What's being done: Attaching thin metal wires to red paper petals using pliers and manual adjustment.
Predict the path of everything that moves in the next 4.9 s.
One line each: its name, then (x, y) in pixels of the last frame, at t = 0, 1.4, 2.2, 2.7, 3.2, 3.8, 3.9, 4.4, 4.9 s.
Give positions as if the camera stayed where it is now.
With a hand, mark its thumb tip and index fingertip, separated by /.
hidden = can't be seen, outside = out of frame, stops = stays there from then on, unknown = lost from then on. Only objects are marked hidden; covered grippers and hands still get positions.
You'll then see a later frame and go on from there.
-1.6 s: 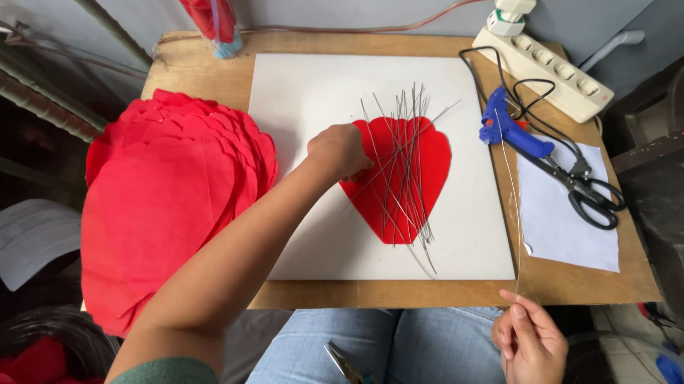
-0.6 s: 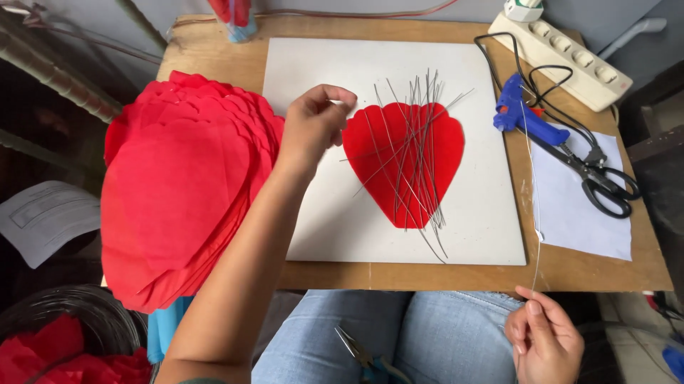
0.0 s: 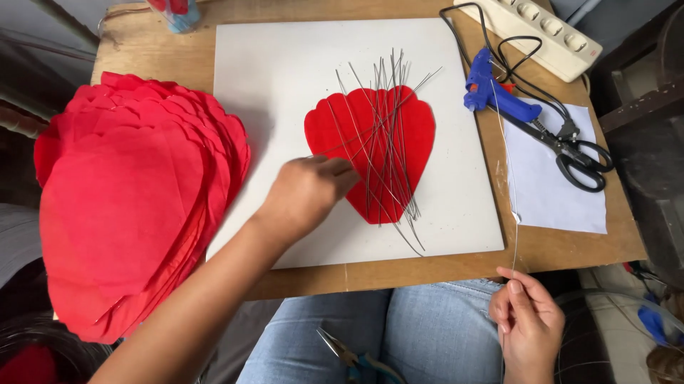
long silver wire from coil: (514, 265) (537, 271) (449, 337) (422, 380) outside outside outside outside outside
short cut wire piece: hidden (399, 132) (409, 283) (368, 281) (366, 280) (364, 295) (365, 298) (372, 321) (379, 324)
left hand: (334, 178)/(335, 187) (402, 106)/(385, 115) (418, 326)/(416, 317) (363, 279)/(362, 274) (351, 260)/(352, 259) (343, 247)/(346, 247) (342, 247)/(345, 247) (342, 257)/(350, 252) (350, 262)/(355, 257)
right hand: (513, 282)/(501, 269) (535, 294)/(523, 278) (456, 354)/(446, 349) (430, 381)/(421, 381) (416, 382)/(411, 382) outside outside outside outside

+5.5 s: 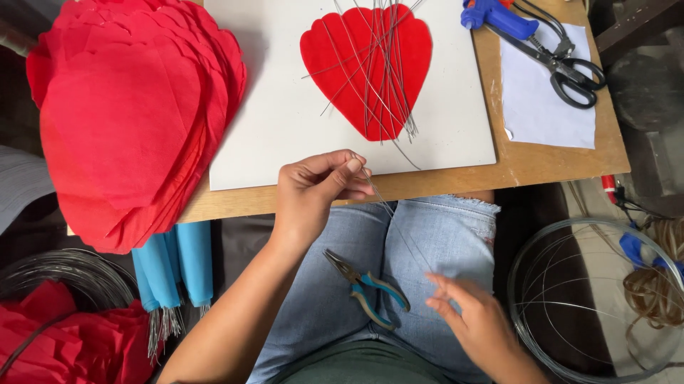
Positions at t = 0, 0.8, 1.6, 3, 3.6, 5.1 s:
long silver wire from coil: (427, 267) (415, 225) (409, 219) (405, 217) (401, 214) (412, 230)
short cut wire piece: (391, 222) (420, 243) (415, 241) (411, 242) (411, 254) (406, 218)
left hand: (356, 164)/(365, 163) (392, 182)/(399, 177) (394, 191)/(402, 196) (393, 178)/(403, 173) (396, 173)/(409, 163) (406, 211)/(405, 207)
right hand: (431, 304)/(427, 275) (414, 228)/(413, 222) (414, 228)/(410, 222) (407, 223)/(411, 221) (400, 220)/(402, 223) (416, 234)/(412, 226)

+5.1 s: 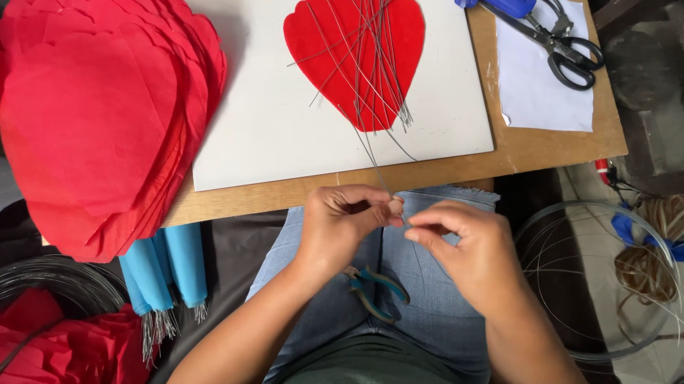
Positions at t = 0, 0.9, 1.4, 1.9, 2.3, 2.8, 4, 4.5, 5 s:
long silver wire from coil: (408, 226) (420, 218) (421, 219) (414, 233) (411, 230) (415, 226) (418, 245) (412, 241) (453, 224)
short cut wire piece: (401, 213) (420, 186) (425, 177) (338, 138) (324, 135) (311, 174) (353, 273) (322, 295) (286, 320)
left hand: (401, 207)/(399, 202) (410, 223)/(406, 211) (424, 245)/(422, 241) (403, 214)/(404, 213) (395, 209)/(394, 207) (385, 215)/(383, 210) (403, 249)/(408, 256) (398, 246)/(405, 248) (391, 238)/(398, 240)
right hand: (412, 230)/(408, 222) (422, 217)/(416, 220) (418, 210)/(416, 213) (419, 244)/(418, 236) (423, 242)/(415, 233) (439, 230)/(420, 228) (426, 254)/(425, 239) (418, 236)/(422, 231) (366, 293)/(375, 293)

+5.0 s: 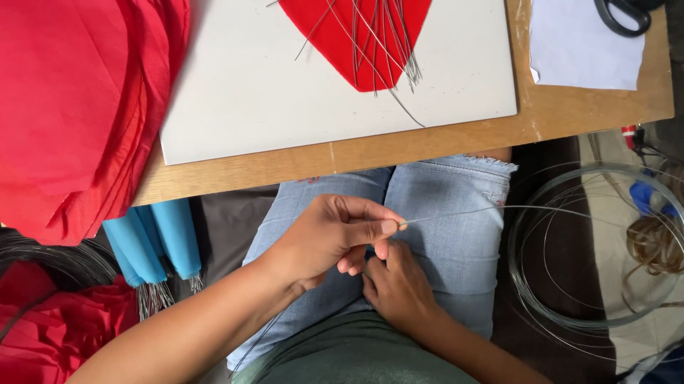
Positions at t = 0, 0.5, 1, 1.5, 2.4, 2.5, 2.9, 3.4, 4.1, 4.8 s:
teal-handled needle-nose pliers: (383, 267) (476, 273) (483, 271) (485, 279) (498, 294) (498, 294) (493, 292) (464, 261) (423, 267) (374, 257)
long silver wire from coil: (470, 211) (499, 226) (523, 256) (528, 273) (526, 306) (527, 306) (533, 303) (532, 237) (510, 236) (475, 233)
short cut wire piece: (276, 318) (298, 315) hidden hidden hidden hidden hidden hidden (340, 46) (361, 9)
left hand: (396, 226)/(403, 227) (420, 237)/(431, 240) (454, 263)/(461, 268) (466, 276)/(472, 282) (469, 301)/(486, 309) (471, 303)/(486, 311) (470, 299)/(486, 305) (445, 261)/(455, 263) (416, 143)/(415, 147) (379, 237)/(382, 253)
right hand: (366, 273)/(376, 273) (474, 299)/(451, 285) (478, 294)/(483, 304) (487, 299)/(463, 281) (486, 291)/(473, 275) (487, 292)/(473, 277) (463, 270)/(466, 283) (431, 258)/(434, 245) (401, 268)/(417, 249) (367, 265)/(379, 247)

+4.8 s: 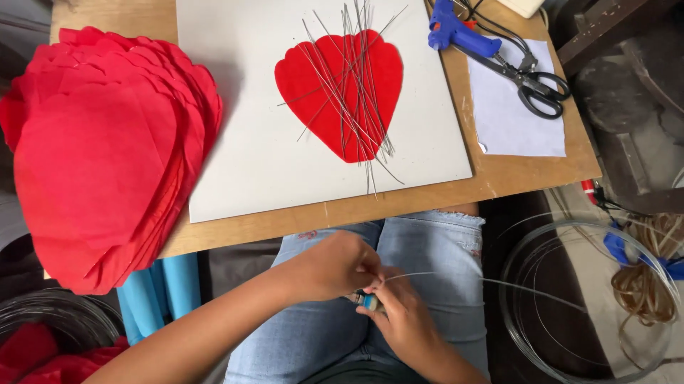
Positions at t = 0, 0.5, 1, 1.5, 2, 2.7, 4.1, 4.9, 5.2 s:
long silver wire from coil: (449, 274) (506, 262) (439, 272) (398, 290) (393, 312) (386, 294) (383, 286) (375, 290) (375, 290)
left hand: (366, 277)/(369, 292) (321, 195)/(328, 184) (314, 177)/(319, 165) (341, 217)/(358, 227) (333, 212)/(342, 228) (355, 223)/(360, 195) (353, 211)/(365, 200) (332, 183)/(342, 169) (331, 184)/(342, 166)
right hand: (360, 310)/(369, 292) outside/(378, 359) (455, 291)/(442, 277) (421, 301)/(403, 292) (412, 324)/(397, 317) (400, 311)/(387, 301) (394, 308)/(380, 288) (390, 316)/(375, 298) (389, 316)/(374, 297)

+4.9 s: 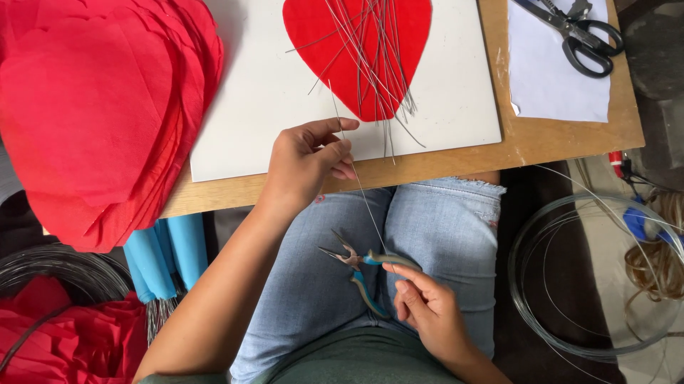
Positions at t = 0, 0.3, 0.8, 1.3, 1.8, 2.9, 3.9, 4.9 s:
long silver wire from coil: (387, 259) (386, 259) (388, 256) (401, 248) (402, 242) (393, 219) (395, 174) (381, 160)
left hand: (345, 143)/(357, 128) (344, 144)/(357, 124) (340, 101)/(355, 113) (366, 126)/(379, 131) (388, 142)/(394, 148) (319, 44)/(333, 57) (373, 60)/(381, 43) (368, 60)/(376, 51)
right hand: (400, 285)/(385, 266) (399, 284)/(384, 265) (395, 282)/(385, 262) (410, 273)/(398, 253) (407, 267)/(397, 247) (402, 242)/(389, 224) (400, 193)/(386, 177) (381, 194)/(382, 148)

